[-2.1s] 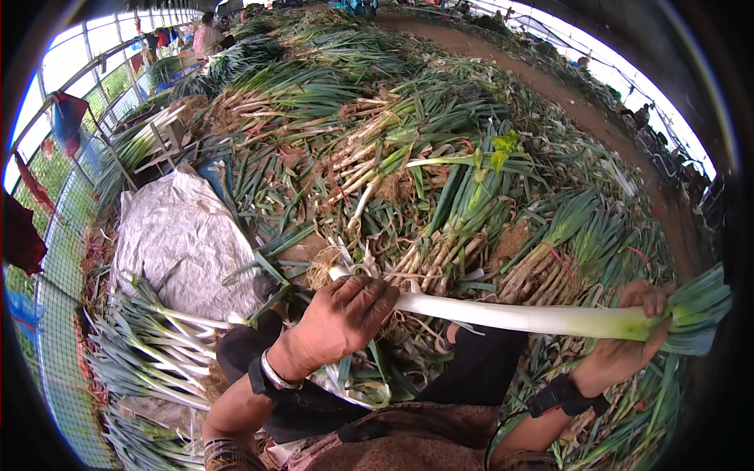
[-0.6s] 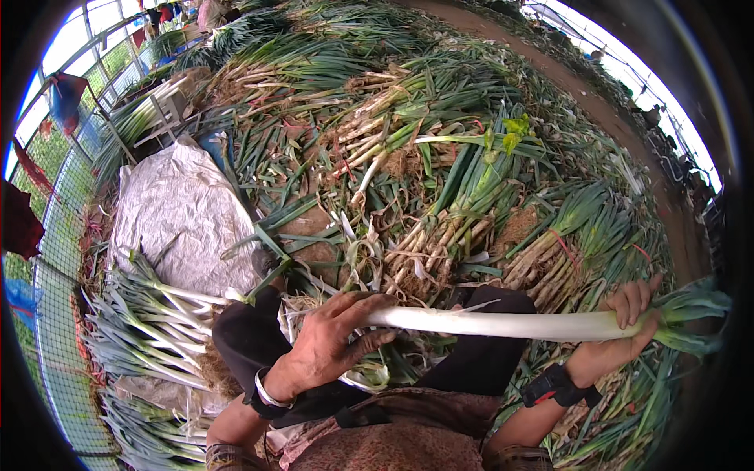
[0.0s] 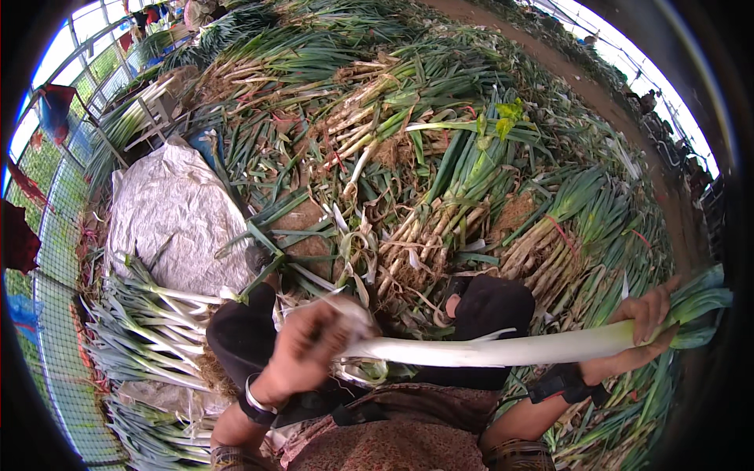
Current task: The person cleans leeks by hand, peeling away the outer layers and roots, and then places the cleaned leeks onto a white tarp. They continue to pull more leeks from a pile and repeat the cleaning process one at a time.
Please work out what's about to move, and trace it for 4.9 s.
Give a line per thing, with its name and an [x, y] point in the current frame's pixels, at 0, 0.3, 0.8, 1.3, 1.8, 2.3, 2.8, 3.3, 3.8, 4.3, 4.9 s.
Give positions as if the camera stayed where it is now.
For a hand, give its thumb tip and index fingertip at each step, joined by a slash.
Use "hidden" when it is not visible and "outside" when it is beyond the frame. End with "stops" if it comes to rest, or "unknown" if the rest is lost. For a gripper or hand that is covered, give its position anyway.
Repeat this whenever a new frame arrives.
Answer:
leek with long white stalk and green leaves: [524, 351] [521, 342] [538, 340] [529, 345] [542, 355] [528, 374] [498, 334] [536, 328] [558, 339] [527, 291] [510, 257]
left hand: [358, 325]/[367, 317] [258, 270]/[266, 260] [412, 344]/[431, 309] [355, 310]/[367, 304] [422, 356]/[437, 325] [368, 322]/[378, 316] [359, 339]/[355, 295] [383, 338]/[382, 311] [386, 351]/[384, 334] [360, 377]/[364, 363] [320, 335]/[302, 277]
right hand: [673, 326]/[678, 270] [665, 321]/[667, 272] [678, 326]/[680, 272] [673, 333]/[680, 277] [680, 345]/[692, 302] [666, 370]/[704, 308] [657, 325]/[665, 278] [654, 316]/[660, 281] [701, 320]/[710, 274] [645, 201]/[640, 175] [596, 189]/[588, 171]

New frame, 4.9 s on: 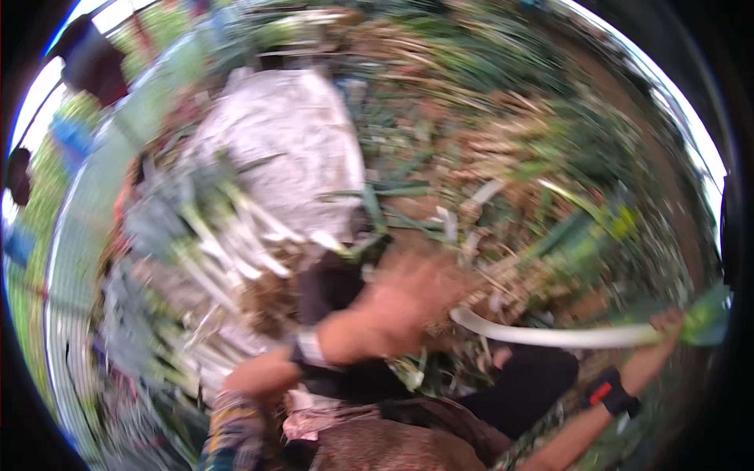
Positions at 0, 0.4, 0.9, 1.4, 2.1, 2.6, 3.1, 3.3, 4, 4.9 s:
leek with long white stalk and green leaves: [589, 338] [223, 206] hidden hidden hidden hidden hidden hidden hidden hidden
leek with long green leaves, one bent: hidden hidden hidden [519, 271] [556, 270] [592, 289] [585, 300] [583, 289] [557, 280] [591, 294]
left hand: [439, 336]/[457, 279] [280, 315]/[276, 311] [420, 230]/[431, 200] [474, 315]/[466, 301] [474, 354]/[478, 334] [556, 273]/[554, 282] [438, 357]/[458, 351] [531, 315]/[555, 285] [504, 302]/[509, 295] [535, 322]/[547, 310]
right hand: [668, 317]/[669, 300] [524, 175]/[520, 87] [594, 276]/[594, 265] [616, 318]/[613, 311] [578, 257]/[567, 244] [598, 277]/[601, 270] [611, 283]/[614, 276] [573, 289]/[592, 271] [554, 296]/[567, 270] [603, 277]/[605, 274]

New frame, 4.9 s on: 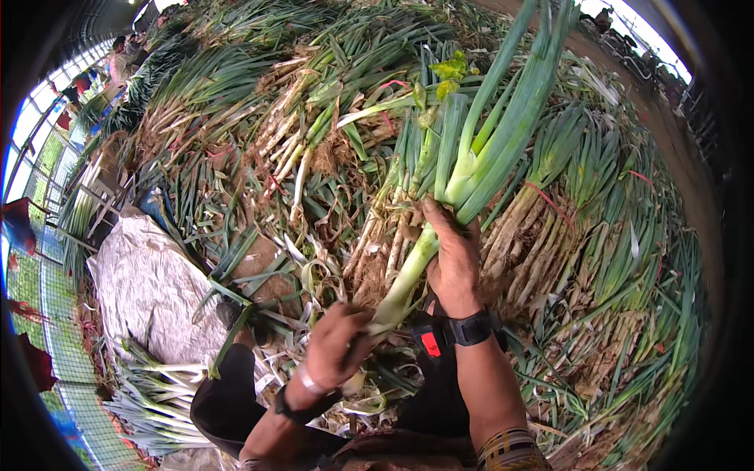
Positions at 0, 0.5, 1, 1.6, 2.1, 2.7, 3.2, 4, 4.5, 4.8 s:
leek with long green leaves, one bent: [431, 238] [410, 249] [432, 248] [431, 220] [451, 253] [441, 229] [471, 207] [429, 256] [444, 268] [408, 297]
left hand: [373, 335]/[371, 317] [296, 332]/[258, 293] [247, 300]/[255, 292] [391, 339]/[380, 319] [338, 416]/[357, 391] [228, 446]/[215, 428] [355, 383]/[354, 362] [337, 333]/[338, 327] [173, 381]/[173, 377] [355, 370]/[354, 344]
right hand: [432, 200]/[440, 185] [416, 207]/[410, 203] [458, 201]/[437, 204] [453, 194]/[427, 183] [498, 189]/[472, 184] [498, 176]/[481, 185] [466, 234]/[463, 168] [457, 216]/[428, 184] [504, 204]/[483, 165] [460, 235]/[422, 191]

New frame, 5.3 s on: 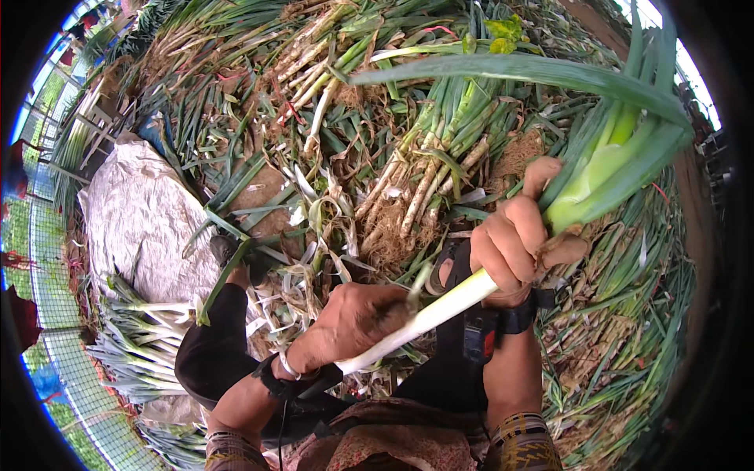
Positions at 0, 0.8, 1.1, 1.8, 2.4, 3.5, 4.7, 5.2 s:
leek with long green leaves, one bent: [489, 280] [519, 315] [562, 368] [534, 373] [369, 412] outside outside outside
left hand: [403, 315]/[403, 306] [346, 380]/[346, 366] [365, 419]/[369, 404] [265, 453]/[268, 446] [350, 428]/[333, 399] [338, 447]/[345, 412] [386, 470]/[387, 466] [375, 456]/[370, 460]
right hand: [593, 250]/[550, 145] [635, 246]/[626, 190] [671, 300]/[679, 252] [653, 323]/[661, 257] [406, 438]/[360, 345] unknown

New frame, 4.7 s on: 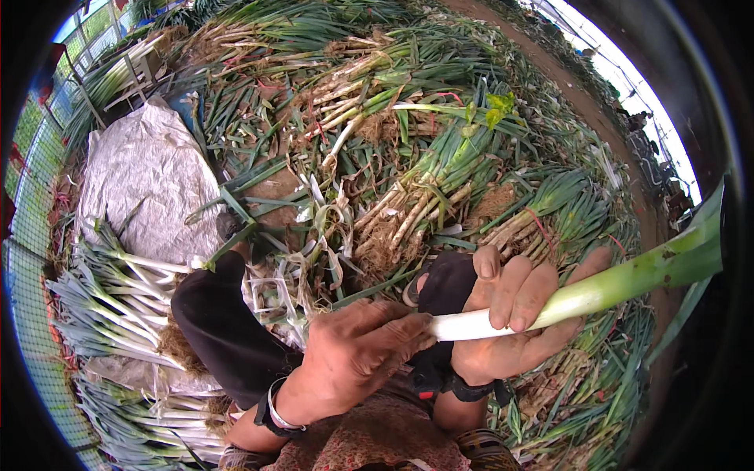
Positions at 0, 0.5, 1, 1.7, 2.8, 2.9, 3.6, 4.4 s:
leek with long green leaves, one bent: [554, 309] [556, 324] [544, 321] [541, 304] [542, 321] [542, 322] [553, 347] [540, 314]
left hand: [417, 342]/[424, 321] [405, 333]/[409, 318] [198, 295]/[200, 287] [411, 336]/[410, 302] [333, 340]/[339, 302] [333, 344]/[340, 306] [339, 370]/[361, 334] [356, 373]/[362, 336]
right hand: [590, 314]/[605, 229] [592, 321]/[610, 248] [621, 305]/[635, 248] [585, 294]/[598, 243] [631, 301]/[640, 249] [633, 302]/[639, 248] [659, 330]/[672, 257] [644, 282]/[642, 227]

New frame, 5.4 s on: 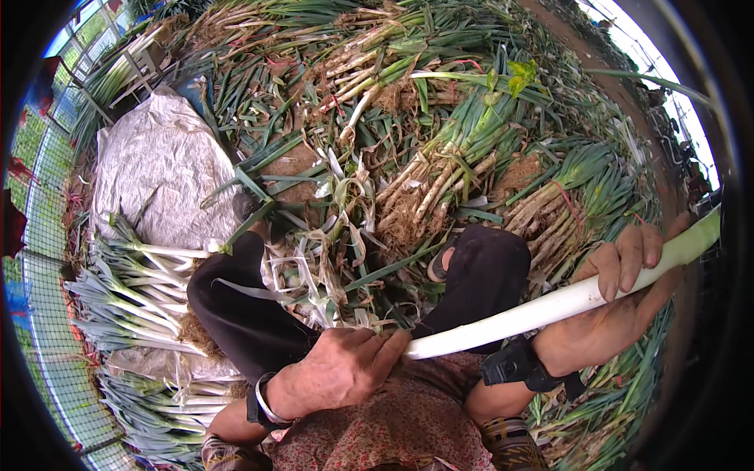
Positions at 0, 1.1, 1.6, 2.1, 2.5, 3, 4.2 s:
leek with long green leaves, one bent: [577, 299] [567, 296] [612, 291] [645, 306] [635, 321] [611, 297] [577, 282]
left hand: [392, 364]/[403, 330] [414, 346]/[417, 301] [413, 356]/[430, 322] [449, 363]/[469, 338] [459, 362]/[478, 341] [454, 362]/[467, 334] [421, 320]/[432, 315]
right hand: [677, 268]/[676, 201] [672, 273]/[676, 202] [655, 288]/[659, 226] [647, 321]/[658, 277] [651, 331]/[661, 286] [642, 297]/[647, 252] [622, 271]/[622, 225]

